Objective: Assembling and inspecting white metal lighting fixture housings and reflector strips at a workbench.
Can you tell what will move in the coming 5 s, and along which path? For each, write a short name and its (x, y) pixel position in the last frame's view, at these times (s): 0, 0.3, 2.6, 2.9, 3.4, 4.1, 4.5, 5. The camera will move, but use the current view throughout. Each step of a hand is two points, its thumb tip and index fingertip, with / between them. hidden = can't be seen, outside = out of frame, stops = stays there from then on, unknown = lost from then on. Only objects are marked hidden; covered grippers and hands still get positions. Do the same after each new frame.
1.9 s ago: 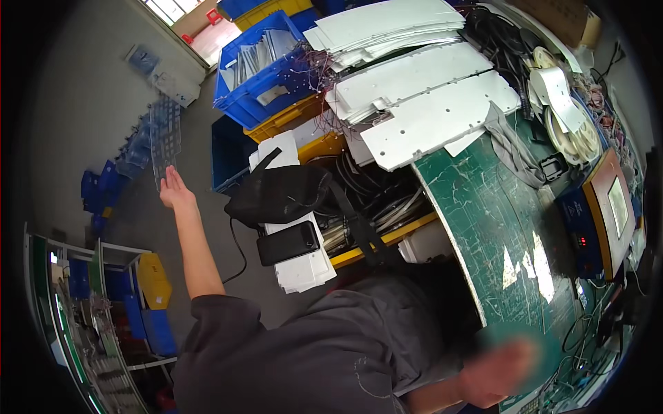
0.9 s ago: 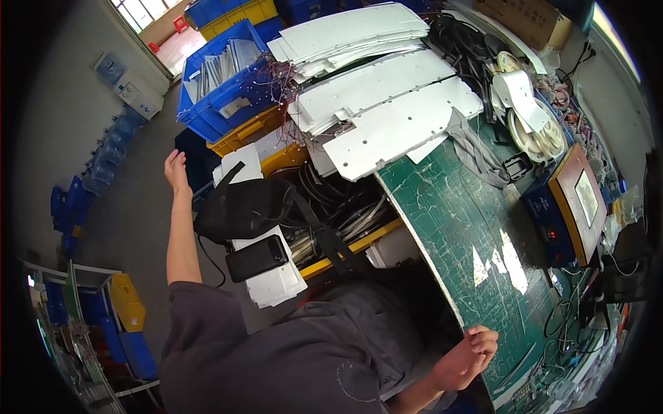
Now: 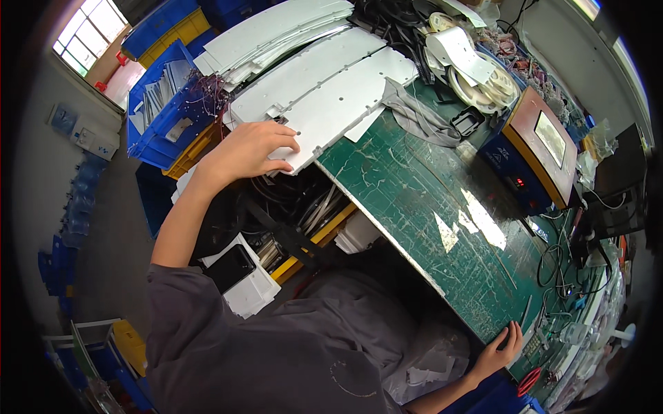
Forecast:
white panel with holes: (344, 103) (344, 103) (346, 101) (347, 98) (339, 82) (342, 70) (315, 57) (299, 53)
left hand: (286, 168)/(291, 147) (286, 171)/(289, 154) (275, 152)/(301, 137) (280, 152)/(300, 137) (273, 98)/(266, 75) (262, 108)/(237, 80) (201, 160)/(196, 147) (195, 183)/(185, 163)

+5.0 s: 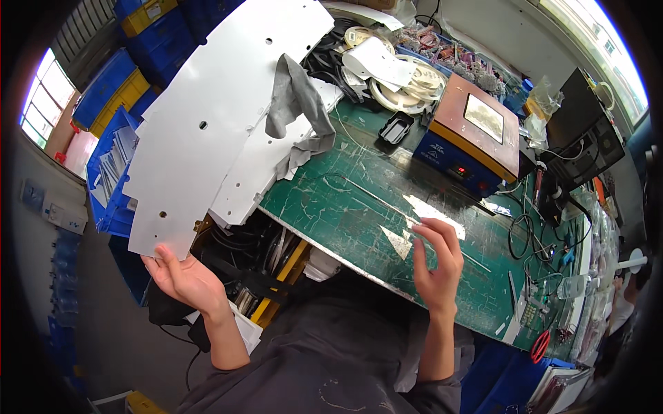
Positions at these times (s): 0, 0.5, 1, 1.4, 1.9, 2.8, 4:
white panel with holes: (223, 109) (216, 118) (163, 136) (209, 136) (341, 165) (428, 282) (427, 249)
grey cloth: (300, 112) (295, 124) (316, 97) (399, 37) (399, 58) (398, 103) (398, 103)
thin LED strip with wire leads: (414, 220) (414, 220) (414, 220) (414, 220) (414, 220) (423, 206) (408, 285)
left hand: (158, 250)/(147, 234) (144, 265)/(133, 250) (135, 274)/(131, 270) (149, 276)/(137, 263) (183, 242)/(175, 219) (351, 178)/(355, 173) (339, 260)/(346, 256)
right hand: (421, 242)/(419, 226) (322, 122)/(320, 106) (345, 57)/(335, 49) (416, 4)/outside (525, 166)/(494, 142) (505, 325)/(515, 311) (436, 300)/(434, 289)

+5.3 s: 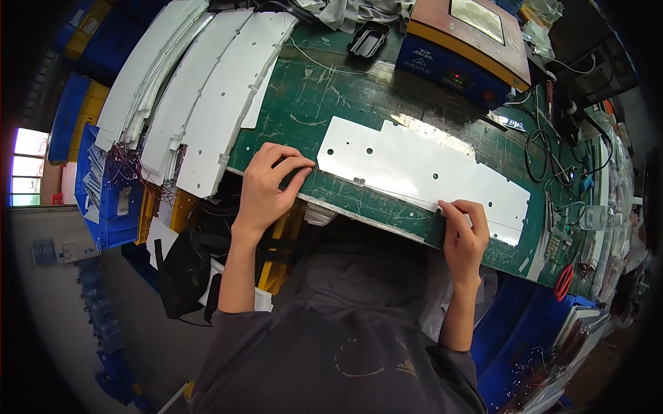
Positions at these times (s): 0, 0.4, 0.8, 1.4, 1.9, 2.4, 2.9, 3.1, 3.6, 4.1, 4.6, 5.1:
left hand: (303, 173)/(308, 165) (319, 196)/(317, 189) (320, 199)/(317, 192) (339, 216)/(350, 182) (335, 215)/(347, 180) (391, 242)/(407, 213) (392, 239)/(431, 214) (382, 235)/(433, 212) (391, 235)/(430, 212) (448, 267)/(465, 238) (451, 253)/(475, 231) (393, 271)/(411, 258)
right hand: (446, 213)/(441, 202) (446, 215)/(440, 203) (446, 217)/(440, 203) (442, 225)/(435, 212) (439, 228)/(432, 212) (437, 230)/(431, 212) (481, 241)/(481, 227) (486, 245)/(485, 233) (483, 247)/(482, 234) (482, 252)/(485, 234) (484, 258)/(497, 241) (502, 264)/(520, 247)

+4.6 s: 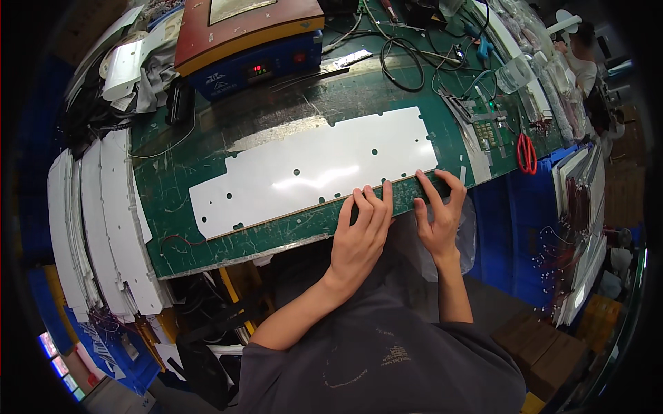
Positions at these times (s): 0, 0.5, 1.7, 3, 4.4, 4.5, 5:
silver reflective tape strip: hidden hidden (302, 263) (336, 278) (321, 196) (321, 196) (307, 200)
left hand: (381, 215)/(386, 182) (348, 261)/(356, 240) (284, 278)/(283, 266) (248, 300)/(235, 304) (218, 220)/(207, 237) (219, 220)/(209, 237) (211, 231)/(209, 231)
right hand: (418, 197)/(419, 173) (442, 189)/(450, 161) (308, 272)/(300, 252) (469, 216)/(467, 227) (389, 201)/(396, 171) (390, 201)/(397, 171) (399, 199)/(402, 168)

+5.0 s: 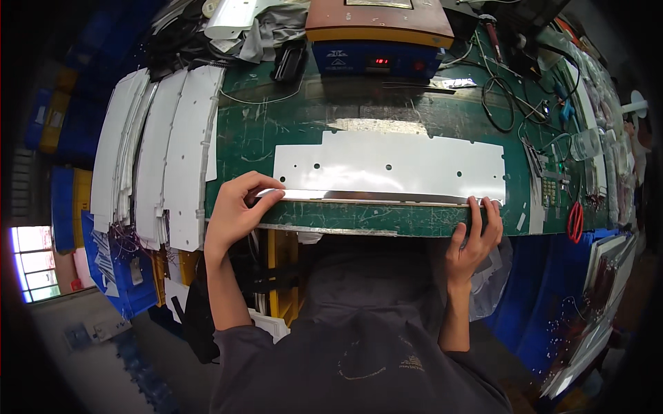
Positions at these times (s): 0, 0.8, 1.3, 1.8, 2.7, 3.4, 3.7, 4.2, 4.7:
silver reflective tape strip: (383, 197) (382, 197) (389, 195) (397, 188) (412, 168) (396, 169) (399, 169) (407, 168) (423, 135)
small metal snips: (532, 162) (532, 162) (532, 162) (528, 155) (404, 240) (339, 232) (339, 231) (348, 231) (522, 190)
left hand: (281, 195)/(277, 194) (269, 199)/(267, 198) (261, 210)/(260, 207) (292, 255)/(291, 248) (335, 228)/(336, 220) (330, 236)/(325, 212) (332, 237)/(327, 212) (331, 235)/(324, 210) (358, 258)/(369, 240)
right hand: (459, 223)/(471, 197) (460, 223)/(471, 197) (467, 220)/(475, 198) (534, 170)/(538, 157) (410, 251)/(398, 226) (347, 237)/(340, 253) (348, 233)/(341, 252) (359, 234)/(353, 248) (515, 199)/(521, 185)

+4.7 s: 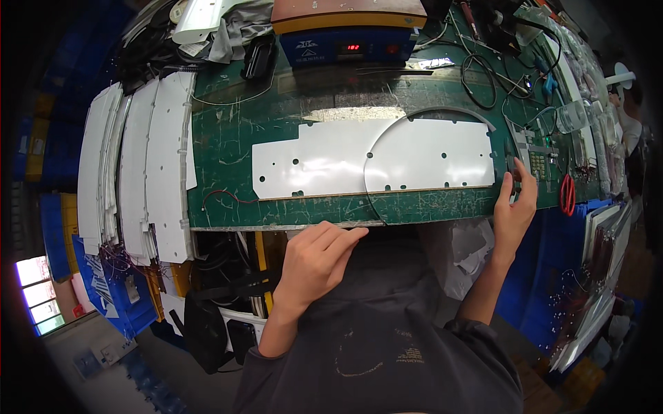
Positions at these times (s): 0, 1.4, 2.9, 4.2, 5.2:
silver reflective tape strip: (404, 119) hidden hidden (376, 222) (469, 221)
left hand: (349, 251)/(358, 232) (359, 257)/(362, 252) (367, 252)/(366, 241) (365, 243)/(373, 221) (463, 221)/(449, 223)
right hand: (505, 177)/(509, 162) (366, 263)/(362, 252) (368, 255)/(373, 251) (377, 276)/(383, 269) (500, 212)/(499, 211)

